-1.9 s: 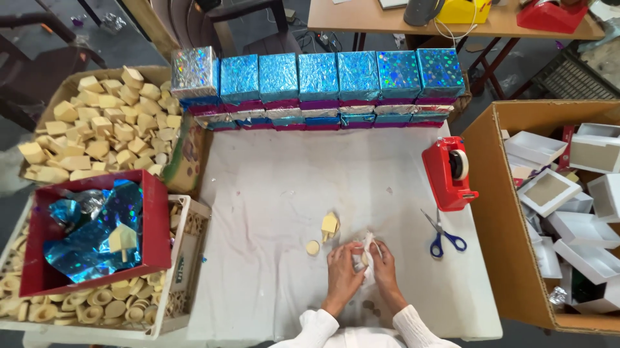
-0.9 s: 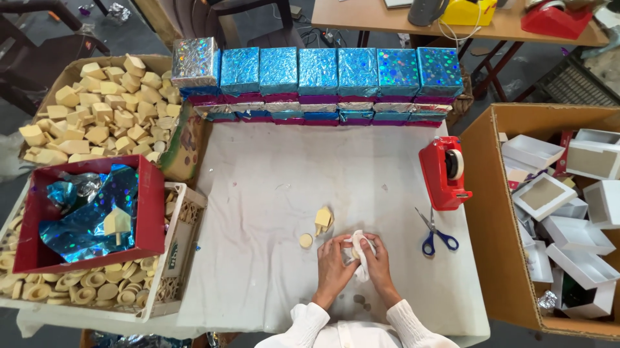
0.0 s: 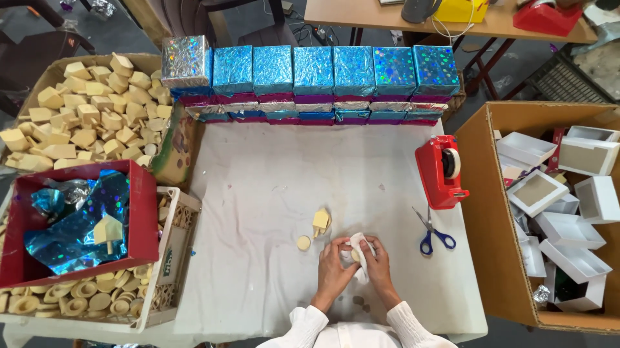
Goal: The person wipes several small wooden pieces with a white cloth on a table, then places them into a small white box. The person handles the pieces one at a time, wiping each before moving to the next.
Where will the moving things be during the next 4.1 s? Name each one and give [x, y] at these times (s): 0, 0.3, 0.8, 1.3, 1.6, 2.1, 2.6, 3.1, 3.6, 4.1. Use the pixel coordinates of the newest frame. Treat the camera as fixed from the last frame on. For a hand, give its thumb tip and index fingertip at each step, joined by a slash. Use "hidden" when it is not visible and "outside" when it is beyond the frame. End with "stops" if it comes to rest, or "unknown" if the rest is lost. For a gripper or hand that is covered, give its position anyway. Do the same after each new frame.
right hand: [363, 241]/[359, 239] [361, 244]/[359, 236] [359, 242]/[355, 242] [355, 250]/[355, 234] [354, 250]/[357, 241] [362, 244]/[356, 235] [350, 252]/[358, 232] [369, 240]/[367, 233] [353, 247]/[360, 231] [361, 244]/[356, 238]

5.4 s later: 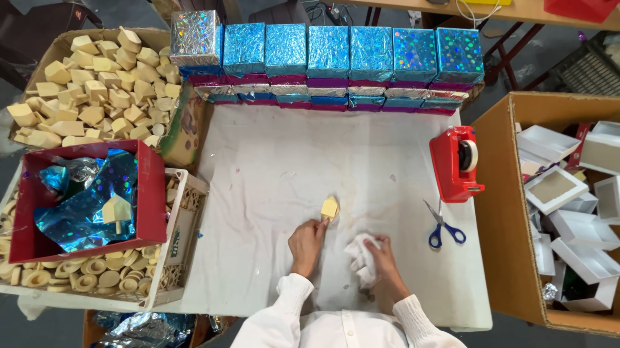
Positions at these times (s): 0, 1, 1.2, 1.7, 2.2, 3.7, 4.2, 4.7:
white cloth: [362, 256] [347, 215] [344, 217] [344, 217] [367, 224] [345, 217] [343, 200] [346, 213]
wooden dreidel: [329, 208] hidden hidden hidden [357, 228] hidden [349, 221] hidden
left hand: [323, 221]/[319, 224] [353, 244]/[357, 246] [355, 243]/[360, 247] [355, 242]/[361, 246] [357, 239]/[362, 244] [352, 240]/[356, 244] stops
right hand: [367, 240]/[373, 236] [345, 228]/[339, 217] [344, 218]/[340, 213] [346, 211]/[343, 206] [372, 247]/[363, 228] [356, 228]/[352, 212] [352, 197]/[351, 188] [354, 219]/[355, 207]

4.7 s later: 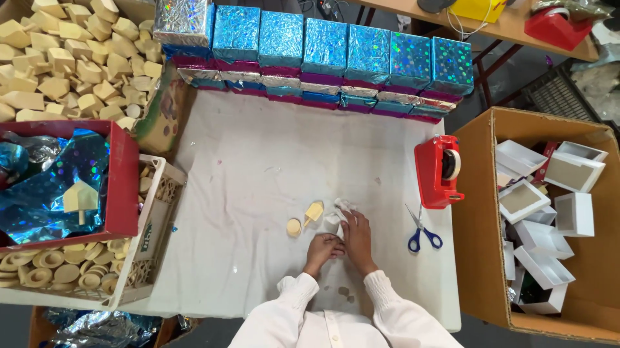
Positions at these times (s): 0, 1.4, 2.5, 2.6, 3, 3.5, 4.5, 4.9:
white cloth: [335, 216] [345, 202] [344, 207] [329, 211] [328, 207] [364, 222] [369, 220] [328, 219]
wooden dreidel: hidden [335, 224] [333, 221] [333, 221] [332, 220] [337, 219] [346, 218] [337, 214]
left hand: [339, 239]/[343, 243] [335, 234]/[341, 238] [331, 234]/[341, 238] [330, 234]/[339, 239] [329, 230]/[338, 237] [330, 229]/[335, 236] [334, 229]/[338, 235] [334, 239]/[337, 240]
right hand: [343, 222]/[344, 210] [353, 202]/[353, 195] [352, 206]/[351, 199] [331, 217]/[329, 205] [330, 203]/[329, 196] [377, 219]/[371, 216] [379, 221]/[379, 216] [329, 216]/[328, 208]

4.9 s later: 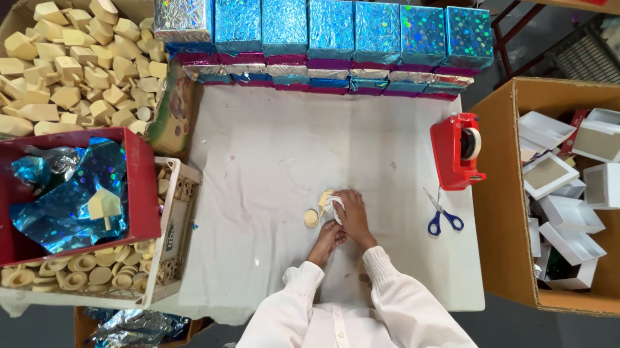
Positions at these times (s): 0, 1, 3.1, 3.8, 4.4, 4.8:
white cloth: [334, 206] [386, 240] [561, 232] [473, 234] [386, 236] [385, 215]
wooden dreidel: [339, 201] [319, 196] [311, 160] stops
small white box: [572, 243] [572, 243] [562, 201] [384, 205] [357, 215] [354, 207]
left hand: [342, 224]/[345, 225] [310, 205]/[318, 213] [319, 237]/[319, 232] [342, 216]/[343, 212] [332, 219]/[327, 205] [331, 215]/[327, 201]
right hand: [335, 203]/[334, 195] [395, 232]/[394, 228] [557, 217]/[563, 216] [398, 224]/[404, 208] [379, 219]/[391, 214] [376, 212]/[384, 212]

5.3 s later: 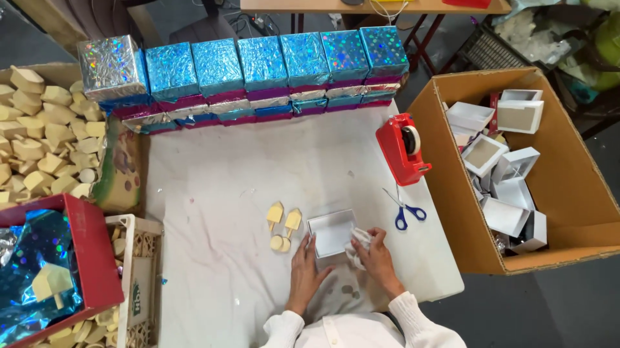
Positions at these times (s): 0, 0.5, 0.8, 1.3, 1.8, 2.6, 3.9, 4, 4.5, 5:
white cloth: [358, 245] [338, 231] [335, 225] [324, 231] [332, 237] [319, 236] [323, 228] [329, 226] hidden hidden
right hand: [355, 240]/[371, 232] [348, 247]/[347, 226] [342, 231]/[340, 218] [323, 232]/[320, 224] [344, 249]/[330, 244] [323, 232]/[313, 227] [333, 236]/[321, 225] [341, 235]/[328, 224] [326, 237]/[314, 222] [331, 249]/[318, 245]

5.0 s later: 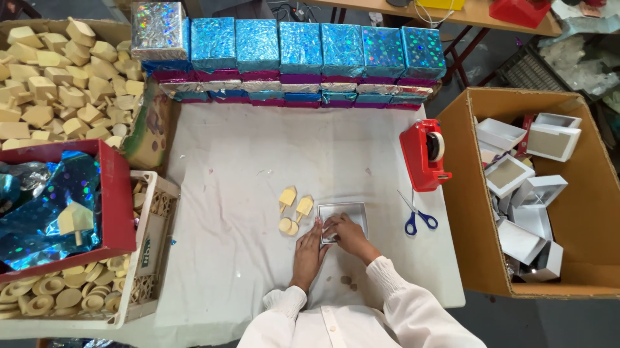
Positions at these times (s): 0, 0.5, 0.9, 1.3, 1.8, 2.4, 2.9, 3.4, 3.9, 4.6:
white cloth: hidden hidden hidden [333, 216] [347, 227] [352, 217] [355, 209] hidden hidden [349, 211]
right hand: [337, 238]/[324, 233] [350, 236]/[345, 240] [332, 232]/[323, 230] [338, 222]/[328, 214] [351, 229]/[347, 223] [327, 224]/[321, 219] [354, 218]/[352, 207] [342, 235]/[336, 235] [329, 221]/[325, 216] [349, 219]/[347, 210]

